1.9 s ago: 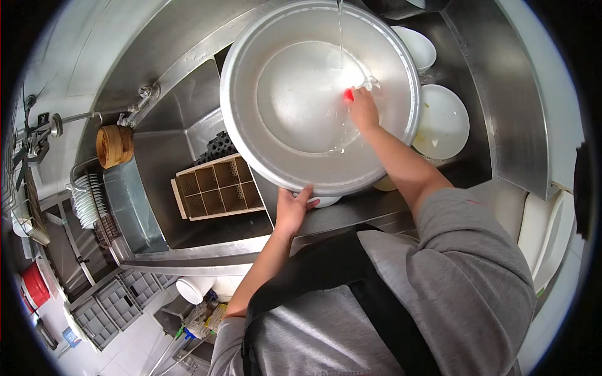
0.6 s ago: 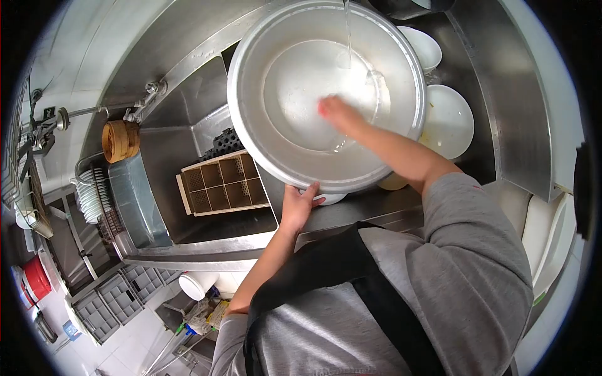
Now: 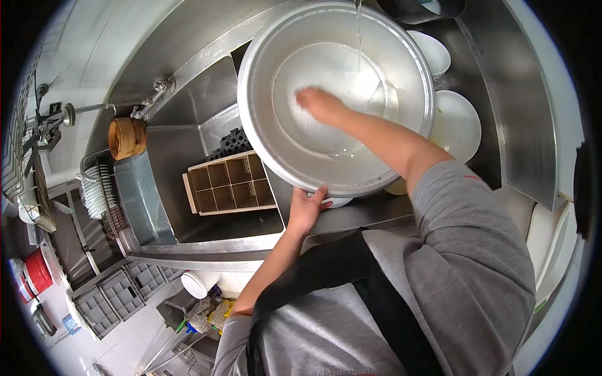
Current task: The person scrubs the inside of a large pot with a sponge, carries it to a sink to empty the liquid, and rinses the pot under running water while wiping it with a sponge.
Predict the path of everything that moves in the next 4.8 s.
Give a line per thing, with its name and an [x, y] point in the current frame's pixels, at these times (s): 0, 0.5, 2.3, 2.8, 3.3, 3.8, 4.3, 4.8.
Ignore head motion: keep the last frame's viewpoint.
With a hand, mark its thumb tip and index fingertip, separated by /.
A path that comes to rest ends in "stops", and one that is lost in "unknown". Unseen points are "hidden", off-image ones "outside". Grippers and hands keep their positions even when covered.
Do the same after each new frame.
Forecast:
small red scrubber: [299, 96] [271, 115] [364, 135] [278, 123] [304, 115] [336, 107] [372, 100] [300, 159]
left hand: [324, 186]/[316, 177] [325, 187]/[318, 178] [326, 185]/[319, 175] [327, 186]/[320, 177] [328, 187]/[309, 174] [329, 189]/[309, 176] [310, 183]/[271, 170] [288, 138]/[290, 121]
right hand: [305, 101]/[303, 96] [281, 109]/[280, 109] [363, 136]/[366, 134] [271, 120]/[278, 122] [303, 144]/[305, 144] [331, 168]/[329, 161] [370, 104]/[365, 90] [386, 26]/[377, 15]

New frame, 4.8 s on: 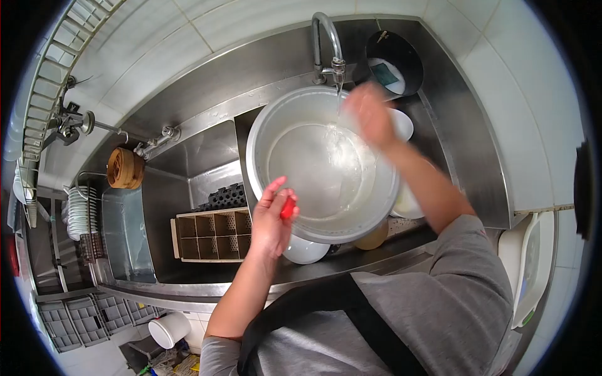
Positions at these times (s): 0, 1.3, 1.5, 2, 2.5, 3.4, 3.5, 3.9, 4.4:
blue and green sponge: [384, 74] [350, 210] [358, 143] [297, 215] [288, 210] [267, 125] [288, 95] [359, 202] [339, 111]
left hand: [280, 191]/[282, 179] [278, 206]/[263, 197] [279, 208]/[263, 200] [275, 201]/[262, 199] [270, 200]/[259, 195] [283, 213]/[272, 212] [284, 213]/[272, 212] [295, 225]/[277, 218] [297, 226]/[281, 218]
right hand: [354, 111]/[349, 104] [353, 206]/[342, 200] [363, 158]/[360, 150] [301, 220]/[299, 219] [295, 220]/[293, 218] [257, 122]/[278, 112] [268, 105]/[289, 98] [360, 201]/[350, 196] [347, 122]/[332, 117]

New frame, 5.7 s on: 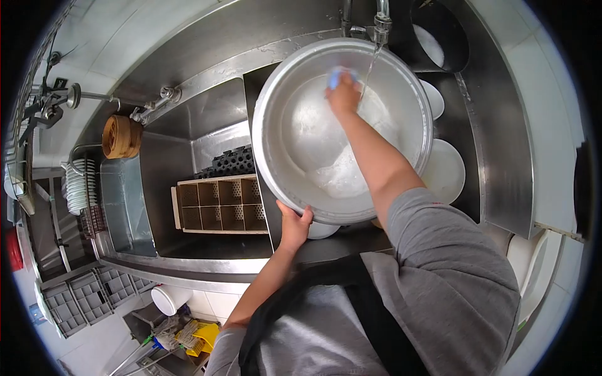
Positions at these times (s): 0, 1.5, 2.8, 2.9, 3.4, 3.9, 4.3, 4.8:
blue and green sponge: [340, 77] [335, 118] [316, 141] [322, 110] [296, 107] [302, 100] [351, 78] [324, 152]
right hand: [328, 91]/[341, 77] [335, 137]/[331, 125] [322, 153]/[316, 139] [326, 126]/[321, 112] [295, 133]/[290, 121] [296, 122]/[294, 113] [350, 95]/[350, 83] [327, 161]/[327, 149]

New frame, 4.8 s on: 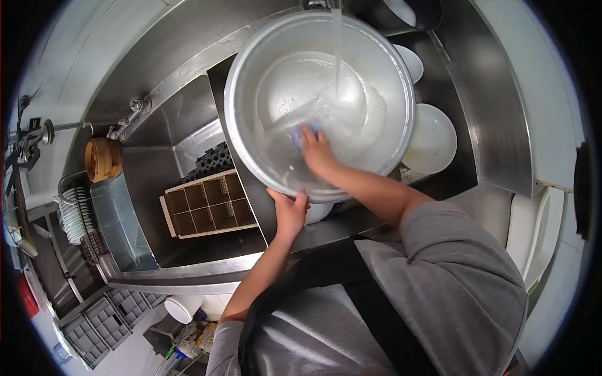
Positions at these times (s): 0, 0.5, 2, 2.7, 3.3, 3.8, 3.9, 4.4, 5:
large metal pot: [320, 106] [321, 106] [320, 102] [322, 103] [323, 105] [322, 106] [319, 112] [294, 131] [325, 160]
small red scrubber: hidden hidden hidden hidden hidden hidden hidden [303, 259] [446, 156]
blue and green sponge: [305, 133] [343, 93] [291, 162] [384, 52] [399, 8] stops
left hand: [303, 189]/[284, 183] [306, 186]/[286, 181] [308, 186]/[290, 185] [307, 184]/[287, 184] [308, 186]/[287, 184] [303, 189]/[285, 179] [299, 197]/[280, 186] [355, 198]/[321, 157] [503, 109]/[474, 102]
right hand: [308, 142]/[306, 130] [340, 108]/[342, 102] [293, 160]/[295, 159] [403, 68]/[389, 52] [309, 40]/[302, 42] [390, 74]/[399, 73] [391, 81]/[398, 81] [352, 132]/[352, 129] [330, 172]/[332, 170]

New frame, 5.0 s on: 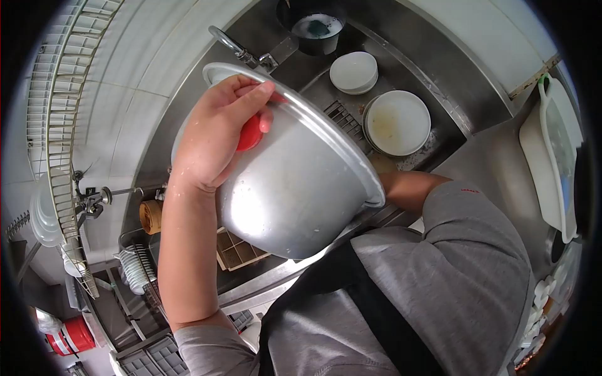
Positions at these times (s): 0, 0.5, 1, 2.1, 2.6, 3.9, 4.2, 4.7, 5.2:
large metal pot: [287, 169] [260, 162] [280, 144] [286, 146] [294, 142] stops
small red scrubber: [248, 133] [204, 228] hidden [278, 224] [287, 222] hidden hidden hidden [293, 224]
left hand: [266, 87]/[276, 91] [198, 194]/[204, 177] [251, 201]/[247, 199] [273, 206]/[269, 204] [283, 204]/[278, 201] [287, 206]/[280, 203] stops
right hand: [325, 182]/[332, 181] [332, 130]/[341, 133] [347, 104]/[355, 98] [340, 175]/[330, 170] [331, 186]/[332, 181] [241, 122]/[234, 131] [289, 190]/[290, 190] [256, 156]/[258, 154] [344, 155]/[340, 145]

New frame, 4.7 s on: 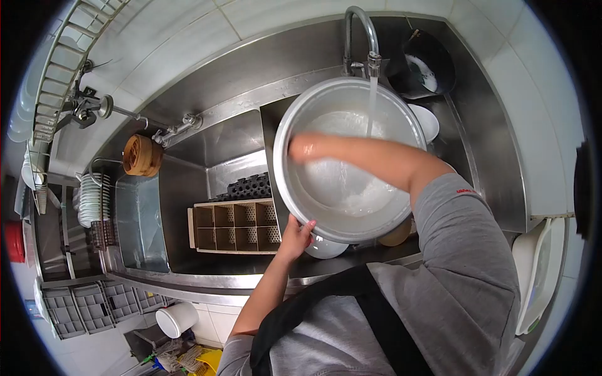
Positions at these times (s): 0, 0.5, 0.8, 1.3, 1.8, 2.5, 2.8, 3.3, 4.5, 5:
right hand: [301, 154]/[302, 152] [371, 192]/[370, 180] [288, 154]/[282, 149] [357, 109]/[353, 92] [317, 214]/[315, 213] [319, 147]/[324, 126] [329, 159]/[333, 139] [330, 162]/[343, 142] [324, 216]/[324, 208] [392, 183]/[392, 175]

